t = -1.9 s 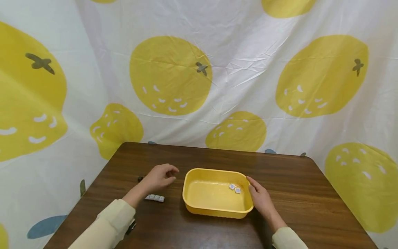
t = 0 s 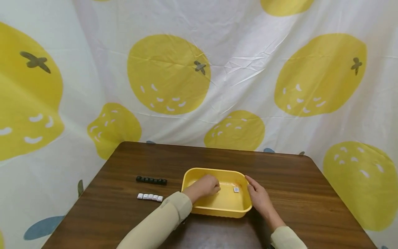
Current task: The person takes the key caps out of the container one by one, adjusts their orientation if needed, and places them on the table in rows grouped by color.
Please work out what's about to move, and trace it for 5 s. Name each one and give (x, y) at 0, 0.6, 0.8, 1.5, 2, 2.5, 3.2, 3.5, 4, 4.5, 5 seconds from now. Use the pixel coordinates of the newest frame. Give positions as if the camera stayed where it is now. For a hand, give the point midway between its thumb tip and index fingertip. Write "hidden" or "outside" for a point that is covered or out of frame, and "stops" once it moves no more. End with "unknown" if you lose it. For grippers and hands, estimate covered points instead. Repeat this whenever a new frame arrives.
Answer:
white key cap: (219, 189) (216, 191) (213, 185) (183, 170) (147, 179) (134, 192) (136, 195) stops
left hand: (218, 187) (217, 188) (213, 183) (188, 167) (155, 174) (142, 187) (144, 188) (156, 178) (200, 173) (231, 183) (234, 191)

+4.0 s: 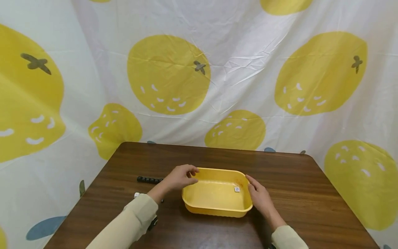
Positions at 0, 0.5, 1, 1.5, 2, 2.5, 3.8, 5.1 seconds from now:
white key cap: (237, 189) (237, 189) (235, 194) (226, 194) (224, 185) (215, 181) (167, 171) (132, 194)
left hand: (200, 173) (232, 183) (234, 190) (228, 190) (226, 184) (217, 178) (172, 168) (140, 190)

